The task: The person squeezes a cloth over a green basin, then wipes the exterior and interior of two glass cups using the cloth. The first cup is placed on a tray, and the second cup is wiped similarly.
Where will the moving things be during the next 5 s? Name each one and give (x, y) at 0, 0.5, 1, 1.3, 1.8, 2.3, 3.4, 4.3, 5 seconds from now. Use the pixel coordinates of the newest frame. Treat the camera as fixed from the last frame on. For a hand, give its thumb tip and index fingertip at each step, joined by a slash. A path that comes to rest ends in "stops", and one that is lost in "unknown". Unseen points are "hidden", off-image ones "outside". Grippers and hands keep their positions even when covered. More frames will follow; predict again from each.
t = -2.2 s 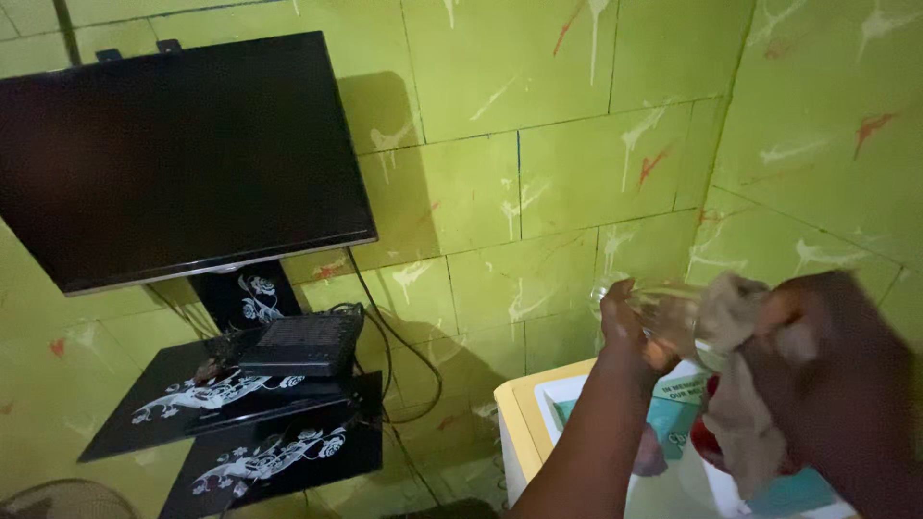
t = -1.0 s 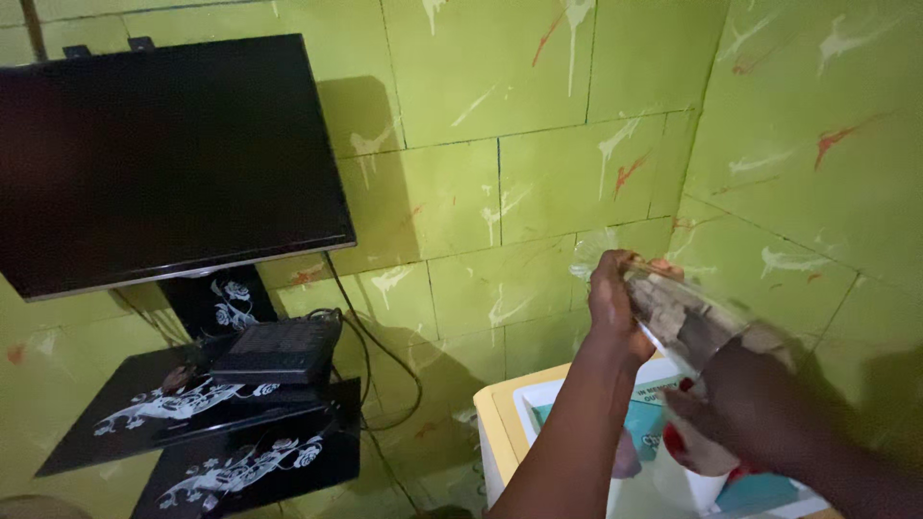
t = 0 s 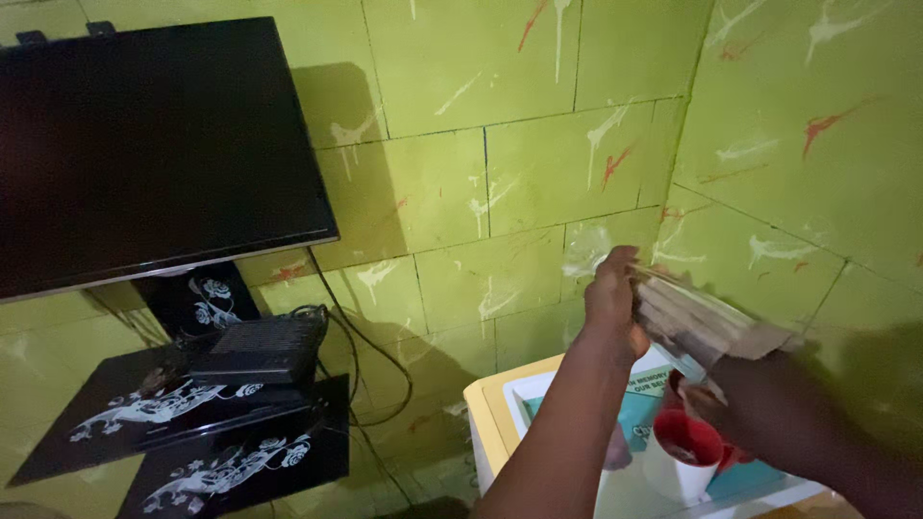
clear stemmed glass: (675, 308) (656, 308) (683, 316) (686, 316) (700, 330) (697, 306) (722, 315) (695, 308) (695, 305)
beige cloth: (699, 326) (686, 400) (708, 340) (690, 417) (723, 377) (726, 404) (755, 428) (720, 338) (717, 328)
left hand: (630, 246)/(645, 255) (623, 241)/(635, 254) (636, 234)/(645, 253) (659, 237)/(662, 257) (671, 277)/(678, 264) (662, 230)/(666, 249) (692, 257)/(705, 265) (676, 262)/(679, 273) (679, 252)/(682, 269)
right hand: (686, 397)/(689, 362) (688, 376)/(667, 335) (678, 403)/(688, 366) (674, 390)/(682, 375) (697, 406)/(703, 368) (714, 356)/(710, 360) (774, 339)/(722, 345) (687, 365)/(697, 337) (695, 357)/(716, 357)

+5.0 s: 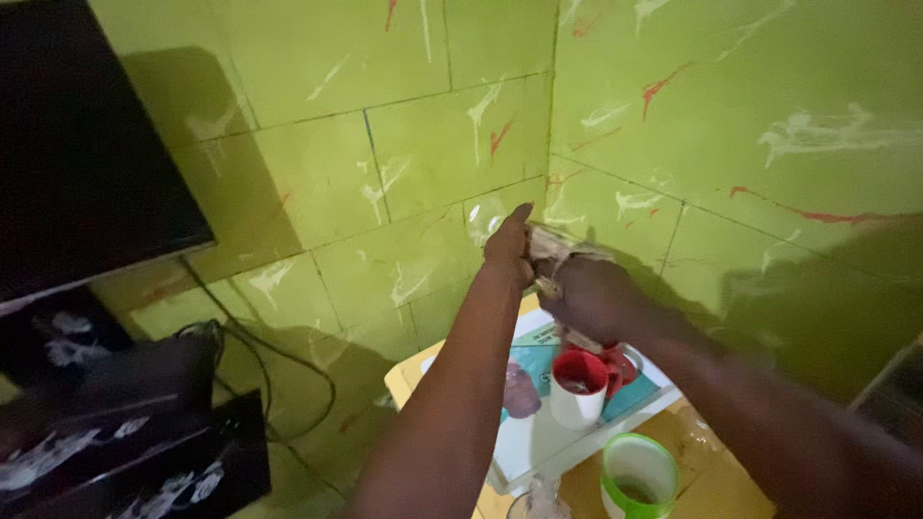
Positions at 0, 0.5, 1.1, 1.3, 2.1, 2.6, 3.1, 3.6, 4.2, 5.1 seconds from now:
clear stemmed glass: (545, 249) (533, 244) (542, 232) (537, 243) (538, 241) (524, 244) (521, 244) (525, 252) (526, 264) (516, 263)
beige cloth: (558, 267) (543, 311) (569, 296) (593, 311) (586, 300) (597, 291) (576, 329) (590, 233) (587, 258) (560, 322)
left hand: (526, 203)/(532, 219) (516, 196)/(538, 206) (511, 190)/(533, 197) (505, 206)/(532, 214) (514, 208)/(536, 210) (482, 211)/(500, 214) (481, 211)/(487, 211) (488, 224)/(492, 227) (485, 231)/(507, 232) (484, 226)/(512, 228)
right hand: (543, 296)/(561, 292) (536, 308)/(532, 285) (550, 260)/(534, 247) (563, 270)/(556, 268) (572, 222)/(588, 221) (608, 220)/(598, 246) (591, 258)/(564, 276) (565, 238)/(584, 217) (578, 208)/(606, 201) (526, 282)/(536, 313)

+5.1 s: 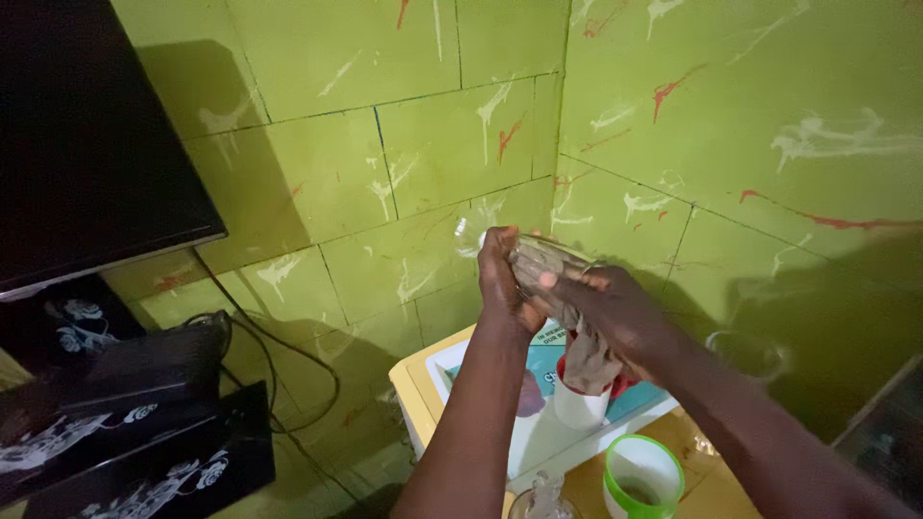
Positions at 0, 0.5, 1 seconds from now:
beige cloth: (580, 329) (588, 325) (570, 298)
left hand: (506, 227)/(534, 229) (493, 249)/(526, 245) (501, 250)/(526, 251)
right hand: (546, 286)/(554, 317) (558, 314)/(559, 301) (553, 342)/(551, 291)

